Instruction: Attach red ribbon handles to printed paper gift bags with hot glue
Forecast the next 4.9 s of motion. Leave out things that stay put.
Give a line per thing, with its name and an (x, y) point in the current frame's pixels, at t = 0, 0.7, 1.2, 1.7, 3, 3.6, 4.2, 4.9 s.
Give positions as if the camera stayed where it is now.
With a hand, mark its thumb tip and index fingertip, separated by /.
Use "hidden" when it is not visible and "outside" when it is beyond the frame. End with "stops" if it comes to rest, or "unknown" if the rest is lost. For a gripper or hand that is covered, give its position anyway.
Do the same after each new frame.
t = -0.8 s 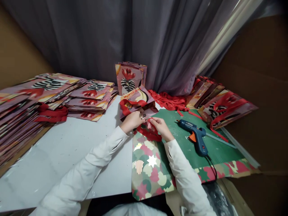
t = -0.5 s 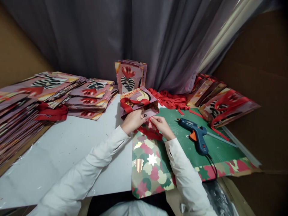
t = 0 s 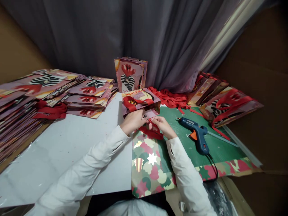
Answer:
left hand: (146, 120)/(144, 116) (149, 120)/(145, 117) (147, 121)/(145, 117) (148, 121)/(145, 117) (149, 118)/(145, 116) (150, 116)/(146, 116) (150, 119)/(150, 118) (133, 127)/(135, 127)
right hand: (150, 118)/(148, 126) (150, 118)/(152, 122) (151, 120)/(151, 123) (150, 118)/(152, 124) (150, 118)/(153, 121) (151, 117)/(153, 120) (152, 117)/(150, 124) (153, 122)/(156, 111)

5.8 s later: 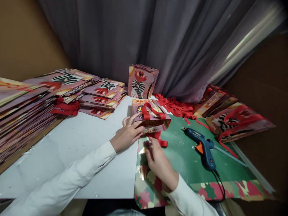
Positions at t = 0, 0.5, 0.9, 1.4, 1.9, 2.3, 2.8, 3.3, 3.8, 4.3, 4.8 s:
red ribbon strip: (158, 140) (147, 150) (161, 152) (163, 154) (153, 160) stops
right hand: (150, 147)/(146, 137) (146, 162)/(144, 162) (135, 154)/(136, 149) (137, 153)/(133, 146) (142, 138)/(143, 133) (141, 133)/(142, 135) stops

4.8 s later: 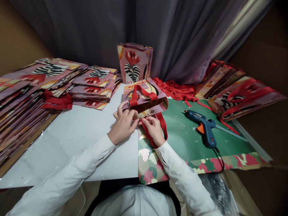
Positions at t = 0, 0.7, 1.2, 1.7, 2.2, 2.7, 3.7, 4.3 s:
pink printed paper gift bag with red handle: (144, 98) (145, 97) (146, 100) (146, 101) (145, 102) (145, 103) stops
left hand: (138, 119)/(137, 116) (139, 119)/(138, 115) (138, 120)/(139, 118) (138, 123)/(141, 124) (139, 129)/(147, 124) (139, 131)/(149, 126) (139, 136)/(150, 129) (141, 132)/(149, 127)
right hand: (141, 119)/(141, 122) (141, 118)/(142, 122) (141, 120)/(141, 125) (149, 123)/(151, 122) (163, 113)/(159, 113) (167, 127)/(165, 123) (164, 119)/(164, 123) (165, 120)/(164, 120)

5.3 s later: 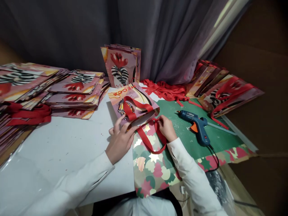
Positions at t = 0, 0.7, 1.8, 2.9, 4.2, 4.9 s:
red ribbon strip: (156, 152) (153, 152) (150, 148) (151, 126) (145, 147) (148, 146)
left hand: (133, 132)/(138, 127) (134, 133)/(138, 129) (133, 133)/(135, 132) (129, 133)/(133, 130) (131, 135)/(136, 134) (133, 133)/(135, 132)
right hand: (159, 121)/(155, 121) (147, 123)/(152, 120) (142, 128)/(139, 130) (136, 130)/(136, 131) (134, 126)/(134, 129) (140, 134)/(140, 125)

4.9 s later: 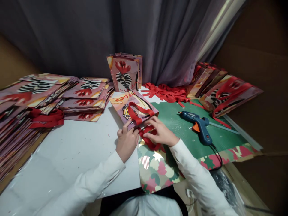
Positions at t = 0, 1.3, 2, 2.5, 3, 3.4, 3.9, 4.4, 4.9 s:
pink printed paper gift bag with red handle: (134, 109) (130, 108) (131, 108) (130, 107) (125, 103) (130, 108) stops
red ribbon strip: (152, 143) (159, 141) (160, 163) (178, 154) (178, 155) (174, 153) (174, 149) (170, 151) (166, 154)
left hand: (138, 133)/(139, 133) (131, 127)/(130, 130) (131, 129)/(131, 131) (130, 126)/(132, 125) (124, 123)/(124, 123) (129, 124)/(128, 119) (128, 124)/(129, 120) (128, 124)/(129, 120) (129, 126)/(130, 122)
right hand: (144, 133)/(143, 125) (136, 132)/(138, 135) (163, 159)/(162, 163) (141, 143)/(145, 138) (145, 146)/(146, 146) (133, 131)/(135, 129) (134, 125)/(137, 126) (131, 127)/(137, 126) (136, 125)/(140, 124)

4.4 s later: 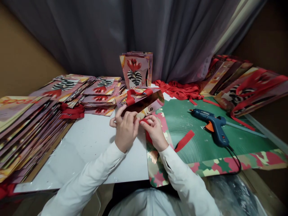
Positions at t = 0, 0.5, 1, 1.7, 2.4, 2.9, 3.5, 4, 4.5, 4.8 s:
red ribbon strip: (179, 147) (174, 150) (174, 150) (174, 149) (174, 150) (162, 146) (188, 142) (154, 136) (152, 140) (153, 141)
left hand: (137, 118)/(138, 115) (138, 120)/(140, 117) (138, 120)/(139, 116) (142, 118)/(143, 122) (144, 118)/(147, 116) (143, 113)/(146, 112) (141, 112)/(146, 111) (143, 116)/(148, 115) (148, 114)/(151, 112) (149, 115)/(152, 114)
right hand: (141, 121)/(146, 121) (145, 120)/(149, 119) (145, 120)/(149, 119) (143, 121)/(146, 122) (143, 122)/(146, 126) (159, 147)/(161, 155) (238, 171)/(240, 170) (160, 117)/(160, 120) (158, 117)/(155, 123) (158, 117)/(158, 124)

